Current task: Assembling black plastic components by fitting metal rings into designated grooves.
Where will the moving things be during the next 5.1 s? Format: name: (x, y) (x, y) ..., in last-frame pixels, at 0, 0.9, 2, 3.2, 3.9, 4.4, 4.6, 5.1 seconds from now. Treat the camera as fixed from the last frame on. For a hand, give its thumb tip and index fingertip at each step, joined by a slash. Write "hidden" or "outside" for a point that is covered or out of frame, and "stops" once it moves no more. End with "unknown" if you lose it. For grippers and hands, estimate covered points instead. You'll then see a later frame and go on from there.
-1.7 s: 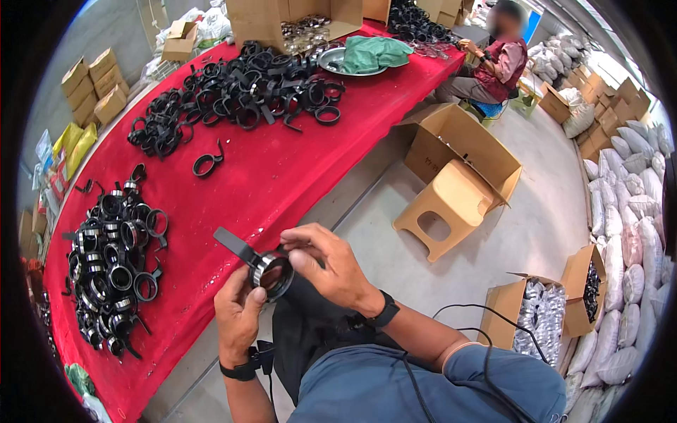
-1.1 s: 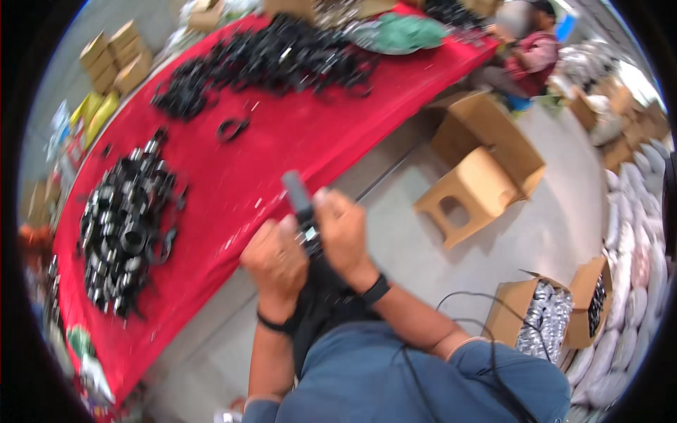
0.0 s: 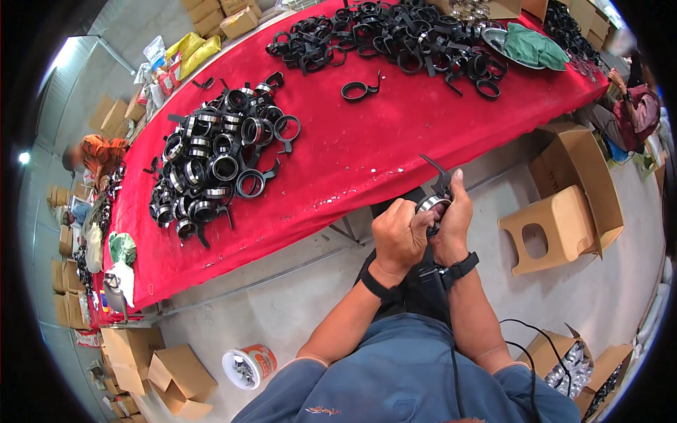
black plastic handle collar with metal ring: (435, 210) (184, 121) (170, 127) stops
black plastic collar with handle: (355, 91) (355, 91) (358, 94) (329, 204) (341, 215) (371, 221) (379, 225) (383, 230)
shiny metal ring: hidden hidden (445, 28) (402, 157) (420, 205) (411, 216) (408, 223) (389, 231)
left hand: (433, 209)/(420, 218) (190, 116)/(182, 108) (362, 105)/(354, 83) (306, 200)/(331, 174) (317, 219)/(337, 181) (365, 229)/(362, 193) (374, 238)/(371, 196) (373, 237)/(380, 206)
right hand: (463, 168)/(446, 195) (435, 119)/(434, 135) (445, 33)/(454, 39) (405, 169)/(393, 136) (457, 201)/(397, 171) (432, 210)/(410, 178) (413, 245)/(404, 186) (395, 260)/(391, 206)

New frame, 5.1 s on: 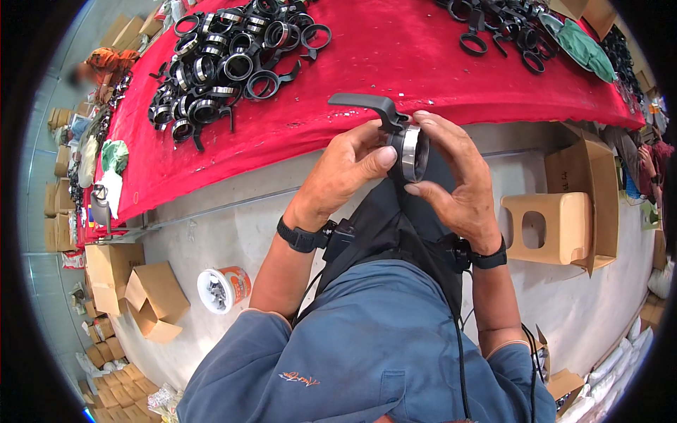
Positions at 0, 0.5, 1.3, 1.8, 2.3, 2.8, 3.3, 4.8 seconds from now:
black plastic collar with handle: (405, 150) (400, 147) (425, 145) (433, 154) (437, 147) outside outside hidden
shiny metal ring: (411, 153) (399, 150) (421, 145) (430, 154) (430, 145) outside outside hidden
left hand: (395, 153)/(404, 127) (391, 154)/(400, 126) (402, 113)/(399, 138) (415, 126)/(409, 149) (430, 145)/(413, 142) outside/(218, 2) outside (478, 19)/(478, 12)
right hand: (410, 189)/(423, 122) (406, 183)/(407, 123) (464, 107)/(451, 142) (477, 112)/(453, 145) (473, 106)/(453, 139) (461, 130)/(435, 149) (485, 94)/(467, 113) (485, 57)/(486, 73)

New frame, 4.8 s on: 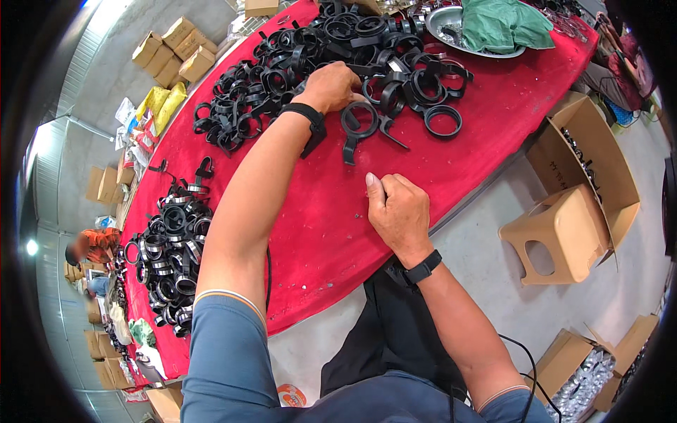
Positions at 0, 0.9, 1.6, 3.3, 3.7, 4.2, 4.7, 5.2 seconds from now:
black plastic collar with handle: (360, 119) (360, 119) (360, 119) (273, 334) (292, 339) (335, 324) (343, 324) (316, 331)
shiny metal ring: hidden (271, 179) (324, 250) (371, 332) (359, 350) (362, 359) (395, 314) (387, 325)
left hand: (359, 95)/(356, 84) (250, 177)/(261, 181) (296, 241)/(319, 233) (257, 371)/(254, 304) (297, 379)/(267, 312) (326, 334)/(317, 311) (335, 376)/(306, 305) (299, 368)/(289, 305)
right hand: (370, 179)/(383, 196) (372, 167)/(385, 184) (317, 274)/(309, 223) (409, 327)/(353, 301) (388, 356)/(342, 315) (392, 374)/(348, 323) (431, 318)/(378, 296) (426, 319)/(372, 308)

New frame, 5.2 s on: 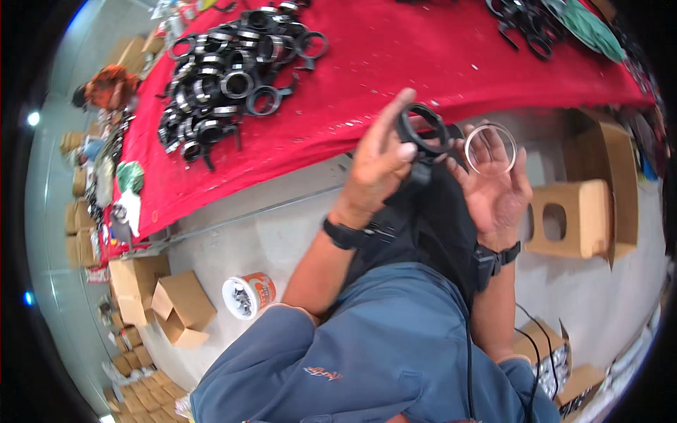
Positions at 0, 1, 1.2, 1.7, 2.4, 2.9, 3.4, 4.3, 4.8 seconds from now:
black plastic collar with handle: (423, 130) (437, 180) (434, 181) (439, 192) (440, 188) (442, 191) (451, 177) (459, 180) (458, 164)
shiny metal ring: (491, 149) (468, 167) (496, 147) (501, 170) (463, 186) (455, 191) (450, 178) (450, 179) (461, 158)
left hand: (413, 146)/(407, 93) (431, 177)/(439, 151) (428, 183)/(435, 147) (439, 200)/(443, 162) (443, 211)/(446, 154) (444, 215)/(445, 153) (450, 201)/(450, 156) (444, 156)/(434, 171) (453, 143)/(445, 158)
right hand: (529, 150)/(486, 124) (478, 198)/(472, 131) (523, 162)/(500, 114) (537, 161)/(507, 134) (464, 222)/(474, 158) (454, 224)/(461, 169) (451, 211)/(460, 167) (479, 133)/(467, 163) (489, 118)/(471, 152)

